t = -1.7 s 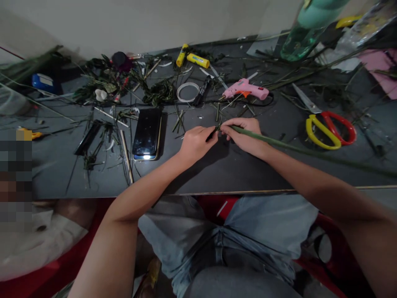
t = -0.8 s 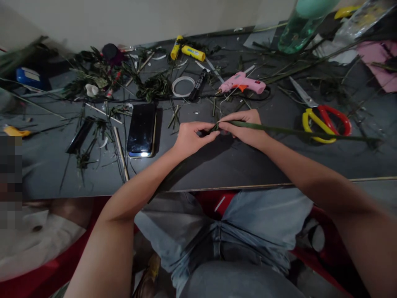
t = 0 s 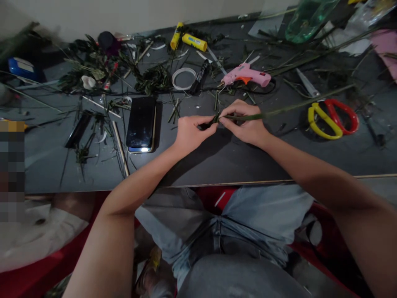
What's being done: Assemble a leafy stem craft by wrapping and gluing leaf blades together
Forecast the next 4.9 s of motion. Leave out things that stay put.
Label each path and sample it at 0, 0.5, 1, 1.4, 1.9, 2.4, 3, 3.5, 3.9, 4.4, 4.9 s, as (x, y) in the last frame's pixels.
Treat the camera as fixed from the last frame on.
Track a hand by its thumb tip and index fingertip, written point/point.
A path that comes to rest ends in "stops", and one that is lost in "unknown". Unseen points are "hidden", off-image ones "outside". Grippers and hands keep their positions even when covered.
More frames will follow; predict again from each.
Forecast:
green leaf-wrapped wire stem craft: (216, 119) (217, 118) (218, 122) (218, 125) (217, 124) (210, 122) (212, 138) (206, 134) (220, 124) (213, 119) (209, 118)
left hand: (216, 124)/(218, 123) (220, 123)/(218, 122) (221, 127)/(218, 128) (225, 140)/(222, 130) (224, 129)/(217, 134) (217, 116)/(217, 124) (217, 137)/(216, 144) (212, 131)/(212, 139) (225, 121)/(224, 127) (215, 114)/(217, 122) (211, 111)/(212, 121)
right hand: (217, 119)/(218, 120) (218, 117)/(219, 118) (215, 122)/(218, 121) (218, 124)/(222, 123) (214, 127)/(219, 124) (233, 100)/(240, 103) (236, 109)/(238, 89) (254, 107)/(254, 106) (226, 82)/(232, 99) (216, 114)/(208, 112) (232, 107)/(230, 109)

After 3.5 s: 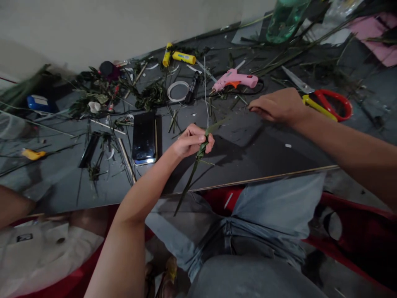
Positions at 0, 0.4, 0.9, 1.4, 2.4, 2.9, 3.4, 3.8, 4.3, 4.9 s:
green leaf-wrapped wire stem craft: (205, 139) (216, 128) (209, 124) (206, 124) (206, 119) (211, 128) (214, 132) (216, 135) (217, 135) (195, 115)
left hand: (208, 136)/(210, 143) (220, 125)/(220, 130) (210, 120)/(214, 126) (206, 117)/(209, 126) (208, 121)/(210, 127) (211, 125)/(213, 134) (214, 135)/(213, 143) (217, 137)/(215, 144) (217, 138)/(215, 145) (198, 111)/(199, 120)
right hand: (247, 108)/(247, 106) (216, 90)/(224, 104) (211, 119)/(204, 119) (226, 110)/(225, 112) (202, 109)/(199, 111) (209, 96)/(207, 93) (218, 88)/(212, 92) (229, 84)/(216, 88) (221, 91)/(207, 94) (204, 108)/(207, 121)

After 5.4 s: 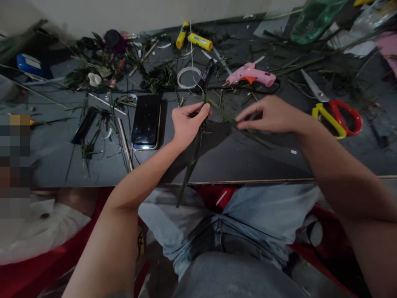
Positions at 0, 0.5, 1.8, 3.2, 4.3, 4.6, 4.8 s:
green leaf-wrapped wire stem craft: (205, 109) (209, 111) (215, 115) (217, 118) (217, 113) stops
left hand: (211, 101)/(209, 113) (213, 105)/(211, 117) (213, 97)/(223, 102) (220, 119)/(215, 110) (220, 119)/(219, 110) (221, 118)/(220, 109) (220, 116)/(220, 107)
right hand: (233, 129)/(235, 127) (211, 116)/(219, 119) (216, 111)/(221, 119) (221, 119)/(217, 117) (217, 114)/(218, 115) (215, 113)/(221, 111) (214, 111)/(227, 115)

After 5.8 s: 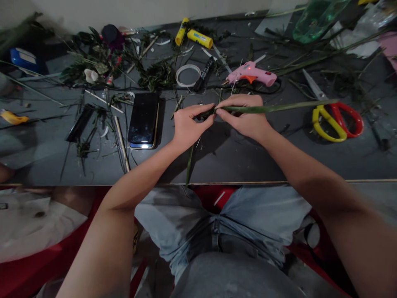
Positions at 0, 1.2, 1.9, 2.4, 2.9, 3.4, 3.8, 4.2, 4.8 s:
green leaf-wrapped wire stem craft: (214, 111) (213, 107) (213, 113) (208, 120) (195, 111) (219, 118) (218, 115) (217, 114) (213, 115)
left hand: (213, 116)/(217, 106) (214, 113)/(216, 103) (215, 113)/(214, 107) (215, 112)/(215, 115) (197, 94)/(202, 99) (223, 120)/(219, 111) (220, 116)/(215, 109) (219, 113)/(214, 107) (216, 113)/(211, 111)
right hand: (213, 114)/(214, 112) (208, 106)/(215, 110) (217, 95)/(225, 105) (230, 92)/(230, 68) (246, 80)/(242, 78) (228, 88)/(223, 100) (230, 92)/(217, 89) (237, 77)/(230, 77) (213, 101)/(214, 108)

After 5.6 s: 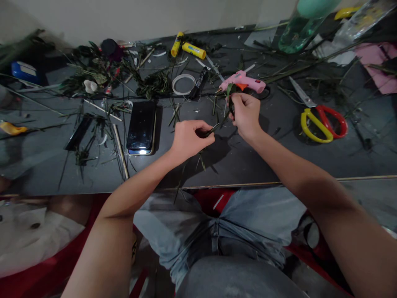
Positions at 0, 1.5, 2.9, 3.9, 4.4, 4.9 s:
green leaf-wrapped wire stem craft: (213, 130) (197, 112) (213, 123) (211, 124) (212, 121) (217, 119)
left hand: (212, 135)/(215, 133) (200, 104)/(194, 100) (215, 120)/(213, 113) (213, 117)/(210, 114) (214, 120)/(212, 112) (208, 108)/(206, 108)
right hand: (233, 86)/(222, 96) (225, 123)/(223, 126) (207, 114)/(216, 114) (208, 125)/(215, 124) (215, 112)/(213, 110) (218, 119)/(222, 115)

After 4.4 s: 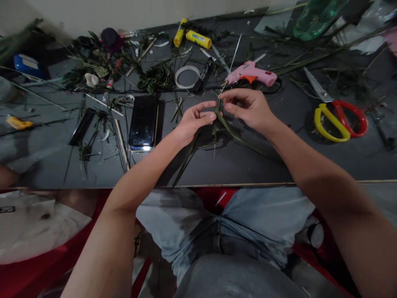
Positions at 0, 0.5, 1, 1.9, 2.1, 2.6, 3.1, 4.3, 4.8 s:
green leaf-wrapped wire stem craft: (217, 117) (223, 115) (218, 119) (217, 120) (217, 124) (220, 127) (217, 121) (212, 112) (213, 115)
left hand: (219, 116)/(218, 107) (213, 102)/(211, 103) (222, 113)/(221, 113) (220, 123)/(217, 125) (220, 129)/(216, 130) (227, 133)/(221, 134) (219, 125)/(221, 119) (211, 118)/(213, 109) (213, 120)/(218, 112)
right hand: (221, 107)/(219, 105) (225, 114)/(229, 111) (220, 114)/(222, 112) (223, 120)/(222, 119) (220, 124)/(220, 122) (217, 123)/(217, 125) (216, 120)/(217, 119) (211, 113)/(214, 114) (212, 113)/(216, 113)

